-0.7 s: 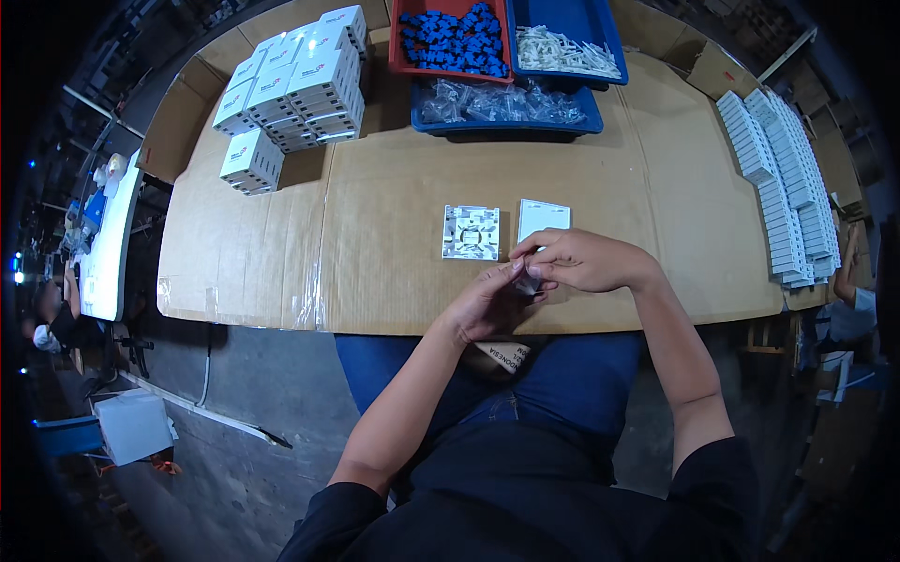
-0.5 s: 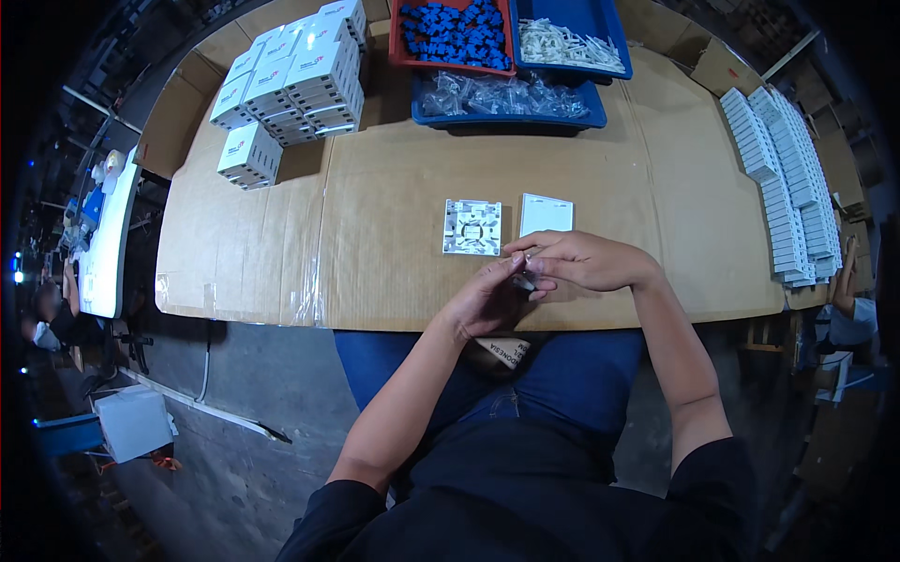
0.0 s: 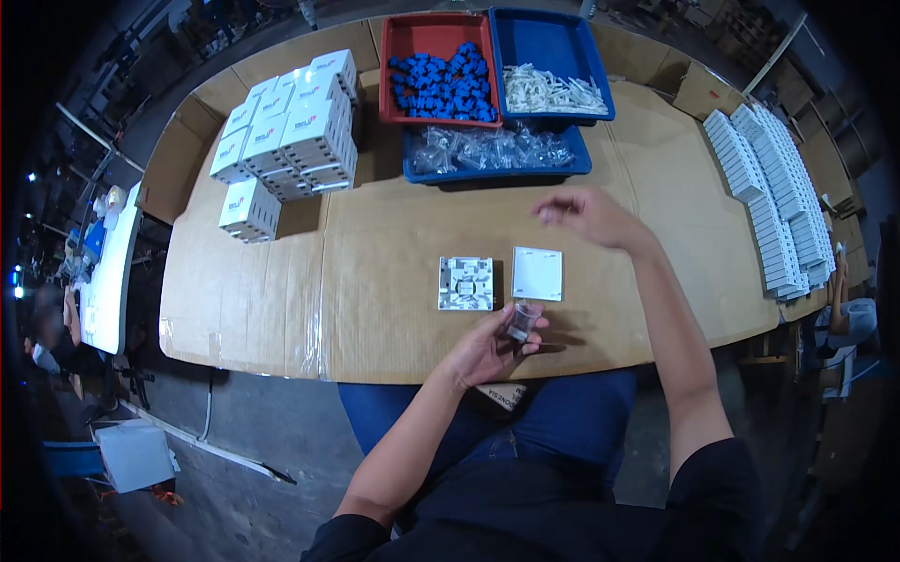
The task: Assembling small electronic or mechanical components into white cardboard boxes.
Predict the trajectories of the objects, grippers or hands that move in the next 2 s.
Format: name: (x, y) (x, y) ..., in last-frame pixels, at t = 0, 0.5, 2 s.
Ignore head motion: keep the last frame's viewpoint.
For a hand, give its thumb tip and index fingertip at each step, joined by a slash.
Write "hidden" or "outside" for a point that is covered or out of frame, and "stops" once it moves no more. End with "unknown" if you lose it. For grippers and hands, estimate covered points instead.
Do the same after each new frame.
small clear plastic bag of parts: (522, 323) (522, 325) (513, 267)
left hand: (504, 303)/(536, 310) (509, 306)/(540, 314) (489, 250)/(527, 243)
right hand: (545, 218)/(538, 217) (541, 89)/(537, 85) (604, 213)/(604, 206)

